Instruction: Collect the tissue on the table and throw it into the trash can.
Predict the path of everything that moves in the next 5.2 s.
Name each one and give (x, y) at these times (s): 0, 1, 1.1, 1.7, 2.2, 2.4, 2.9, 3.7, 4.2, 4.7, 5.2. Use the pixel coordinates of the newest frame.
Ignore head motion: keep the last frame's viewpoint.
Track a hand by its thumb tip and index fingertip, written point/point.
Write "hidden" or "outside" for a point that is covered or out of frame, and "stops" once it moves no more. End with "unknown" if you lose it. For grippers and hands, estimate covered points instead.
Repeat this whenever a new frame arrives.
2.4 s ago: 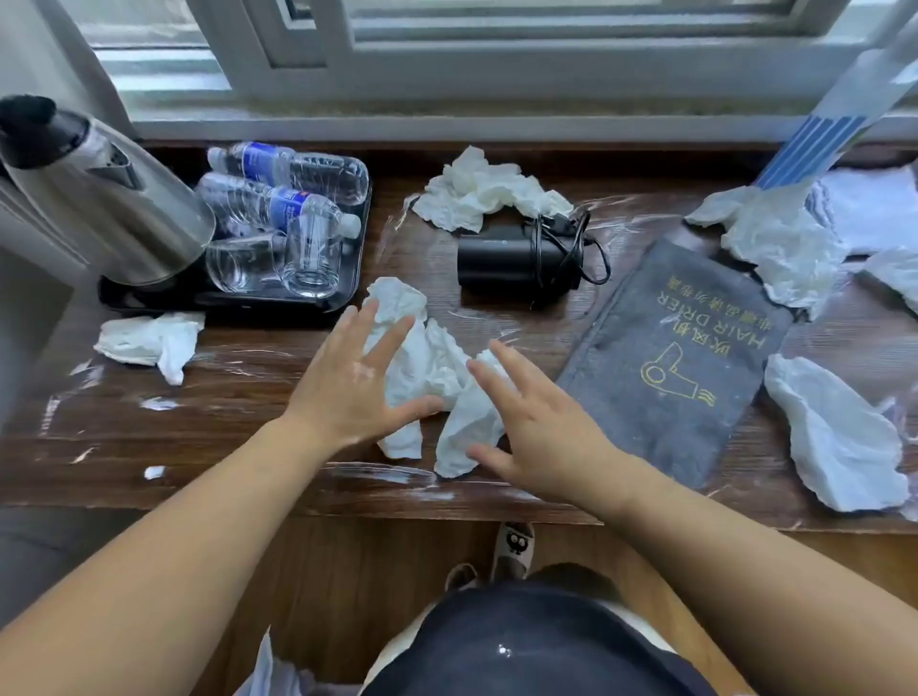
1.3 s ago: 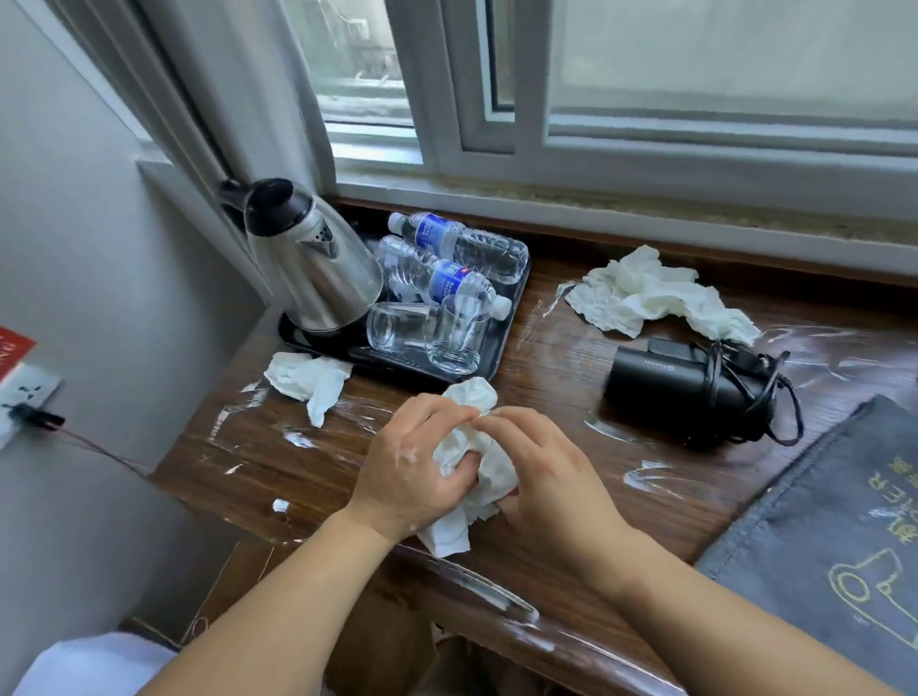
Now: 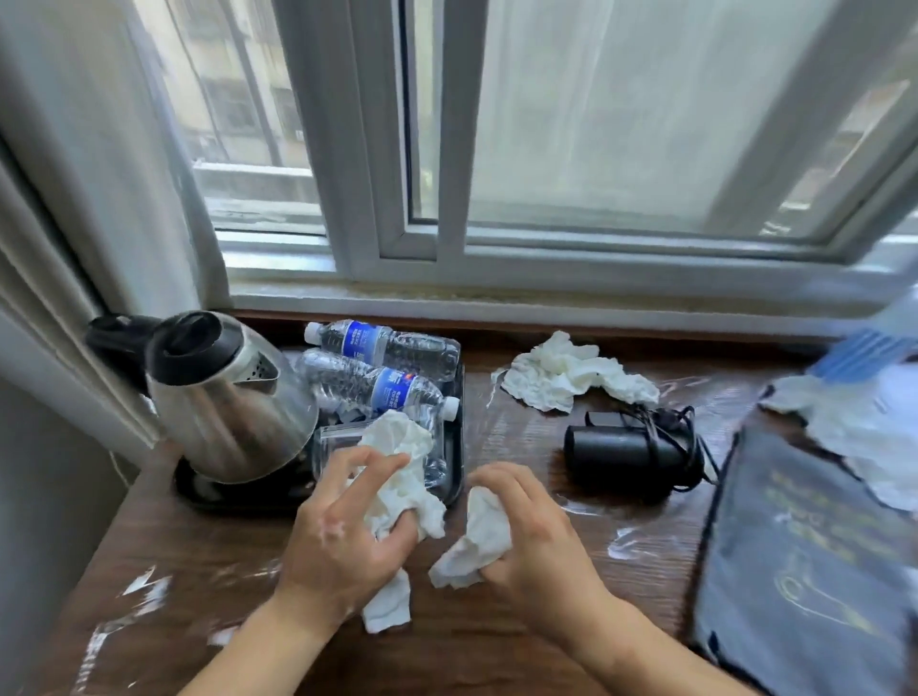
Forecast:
crumpled white tissue: (399, 495) (455, 481) (449, 477) (577, 545) outside outside outside outside outside outside outside
crumpled white tissue: (567, 373) (518, 391) (513, 388) (641, 580) outside outside outside outside outside outside outside
left hand: (406, 511)/(405, 467) (470, 514)/(474, 476) (462, 506)/(465, 465) (596, 587)/(603, 529) outside outside outside outside outside outside outside
right hand: (472, 555)/(468, 482) (520, 399)/(520, 365) (517, 398)/(516, 362) (603, 629)/(624, 536) outside outside outside outside outside outside outside

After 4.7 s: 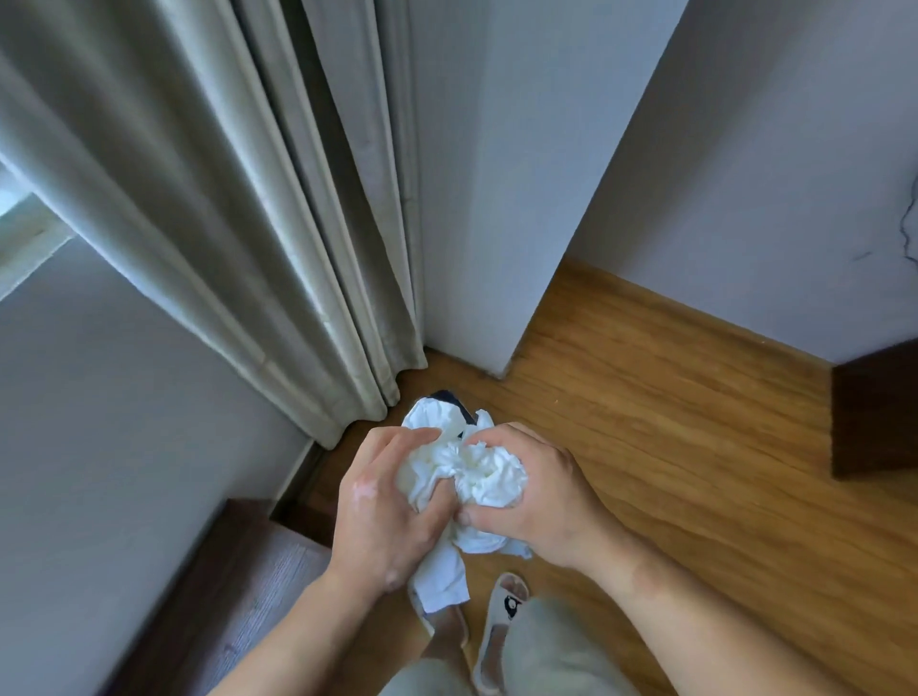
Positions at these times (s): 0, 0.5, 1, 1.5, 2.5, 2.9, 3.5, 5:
crumpled white tissue: (429, 462) (432, 407) (423, 420) (436, 428) (441, 442) (441, 442) hidden hidden
crumpled white tissue: (492, 474) (465, 403) (450, 416) (452, 417) hidden hidden hidden hidden
left hand: (448, 480)/(443, 442) (441, 404)/(434, 391) (432, 415)/(424, 406) (441, 425)/(434, 413) (408, 469)/(375, 482) (327, 620)/(289, 609) outside unknown
right hand: (461, 516)/(465, 452) (450, 424)/(450, 394) (439, 432)/(442, 407) (462, 452)/(464, 417) (458, 462)/(468, 430) (398, 544)/(404, 480) outside unknown

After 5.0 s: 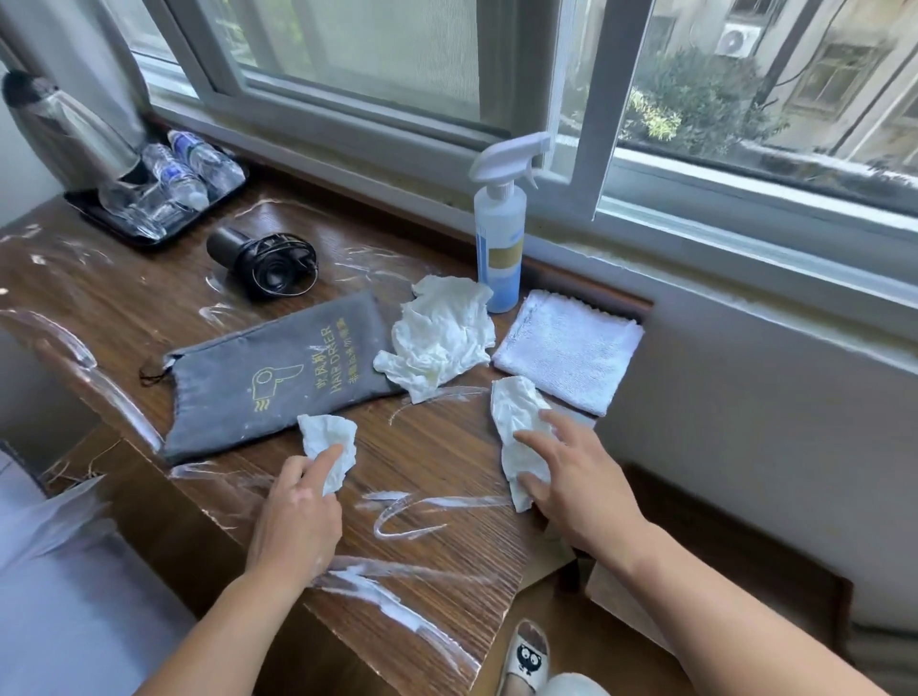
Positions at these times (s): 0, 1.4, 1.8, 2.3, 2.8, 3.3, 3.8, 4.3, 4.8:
crumpled white tissue: (438, 333) (461, 331) (446, 390) (468, 494) outside outside outside outside outside
crumpled white tissue: (519, 431) (464, 416) (459, 417) hidden hidden hidden hidden hidden hidden
left hand: (325, 496)/(335, 448) (457, 363)/(476, 320) (435, 407)/(462, 357) (465, 506)/(505, 450) outside outside outside outside outside
right hand: (521, 472)/(514, 433) (478, 458)/(470, 429) (439, 427)/(461, 381) (430, 542)/(479, 437) outside outside outside outside outside

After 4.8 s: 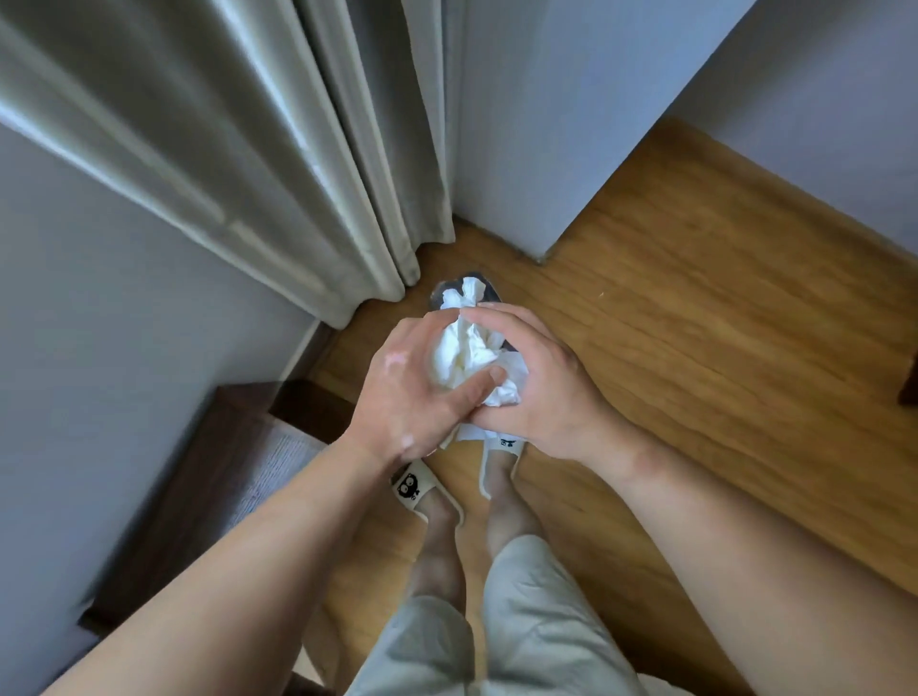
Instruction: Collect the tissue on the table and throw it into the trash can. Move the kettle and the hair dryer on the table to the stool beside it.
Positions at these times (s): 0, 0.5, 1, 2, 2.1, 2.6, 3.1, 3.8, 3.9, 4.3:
crumpled white tissue: (473, 356) (485, 307) (468, 316) (469, 327) (469, 327) (469, 327) hidden hidden hidden hidden
left hand: (498, 368)/(471, 315) (500, 309)/(475, 281) (479, 311)/(458, 299) (444, 361)/(414, 349) (420, 384)/(390, 374) (242, 600)/(237, 533) outside unknown
right hand: (459, 411)/(463, 315) (483, 333)/(477, 282) (478, 337)/(468, 298) (487, 365)/(493, 340) (472, 376)/(481, 350) (351, 538)/(372, 441) outside outside outside unknown

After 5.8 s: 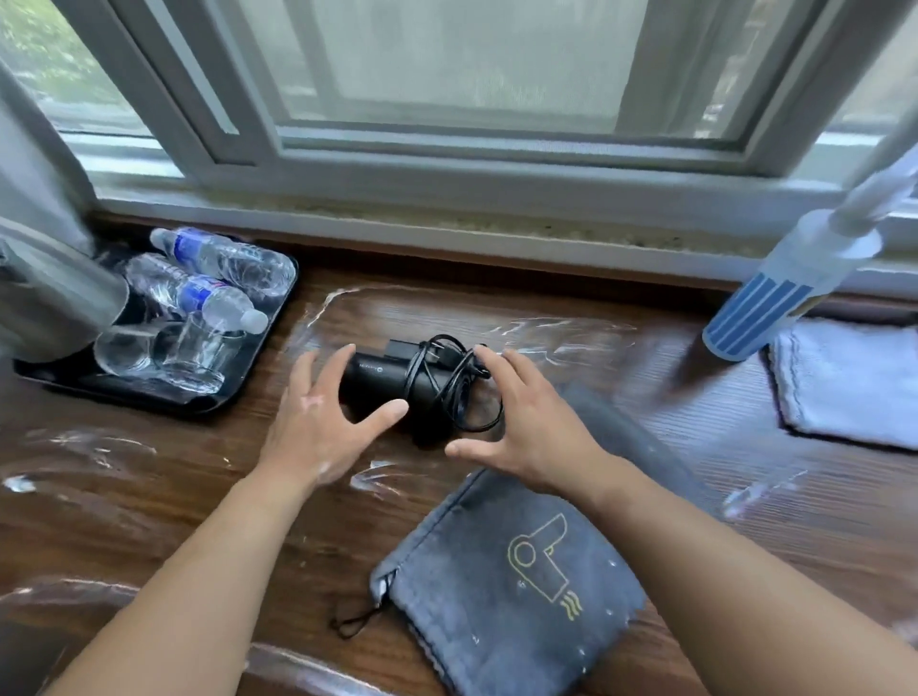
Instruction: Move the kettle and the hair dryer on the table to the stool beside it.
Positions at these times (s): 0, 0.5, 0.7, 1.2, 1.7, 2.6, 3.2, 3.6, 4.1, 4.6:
black hair dryer: (410, 387) (411, 384) (423, 385) (530, 521) (535, 554) (528, 552) (338, 446) (143, 336) (145, 304) (157, 284)
grey hair dryer bag: (538, 552) (538, 552) (538, 552) (538, 552) (538, 552) (519, 615) (347, 510) (177, 399) (187, 364) (194, 347)
left hand: (403, 399)/(352, 345) (409, 406)/(381, 343) (419, 407)/(390, 341) (551, 589)/(490, 461) (475, 599)/(398, 494) (499, 603)/(465, 501) (287, 483)/(281, 402) (87, 373)/(81, 306) (90, 345)/(68, 296) (98, 332)/(62, 290)
right hand: (445, 448)/(476, 343) (421, 438)/(449, 338) (433, 444)/(465, 337) (572, 596)/(590, 464) (623, 532)/(624, 429) (578, 641)/(569, 476) (339, 538)/(378, 384) (130, 399)/(171, 273) (166, 333)/(155, 244) (176, 298)/(179, 223)

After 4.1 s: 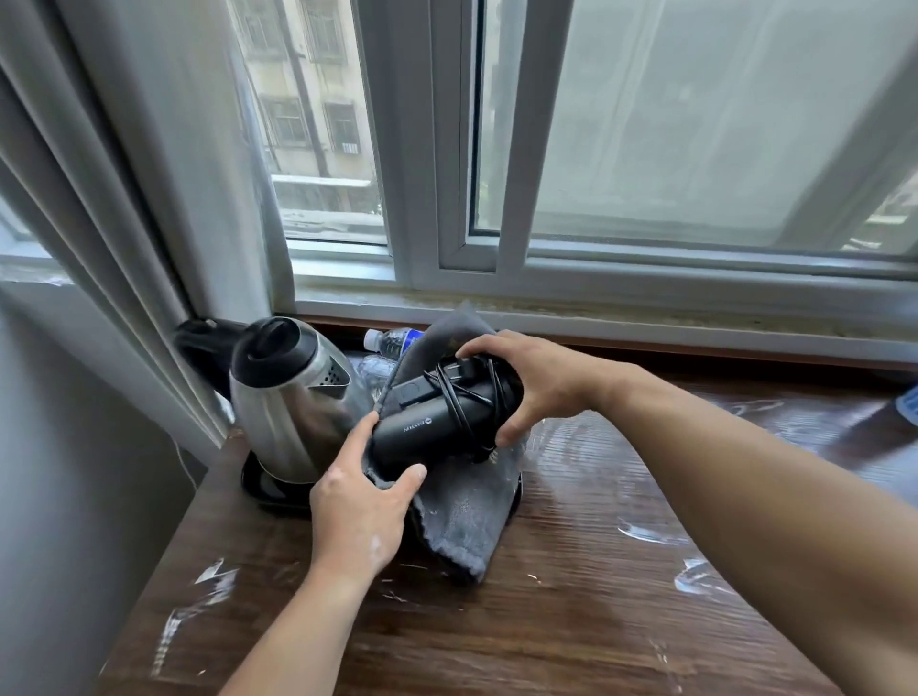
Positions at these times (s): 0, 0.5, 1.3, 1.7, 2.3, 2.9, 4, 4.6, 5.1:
black hair dryer: (445, 415) (432, 391) (434, 396) (434, 396) (437, 403) (538, 394) outside outside outside
grey hair dryer bag: (462, 474) (450, 454) (444, 448) (444, 448) (443, 449) (546, 453) outside outside outside
steel electric kettle: (294, 399) (294, 399) (294, 399) (294, 399) (309, 403) (383, 385) outside outside outside
black tray: (380, 466) (380, 466) (380, 466) (373, 462) (375, 465) (451, 462) outside outside outside
water bottle with blue label: (402, 343) (402, 343) (402, 343) (402, 343) (390, 344) (458, 317) hidden hidden hidden
left hand: (419, 464)/(374, 412) (412, 448)/(356, 405) (305, 487)/(242, 421) (302, 483)/(258, 404) (314, 482)/(276, 407) (392, 501)/(334, 390) outside outside outside
right hand: (500, 445)/(458, 353) (473, 406)/(456, 330) (456, 489)/(495, 403) (439, 506)/(494, 403) (444, 514)/(494, 409) (556, 546)/(607, 410) outside outside outside

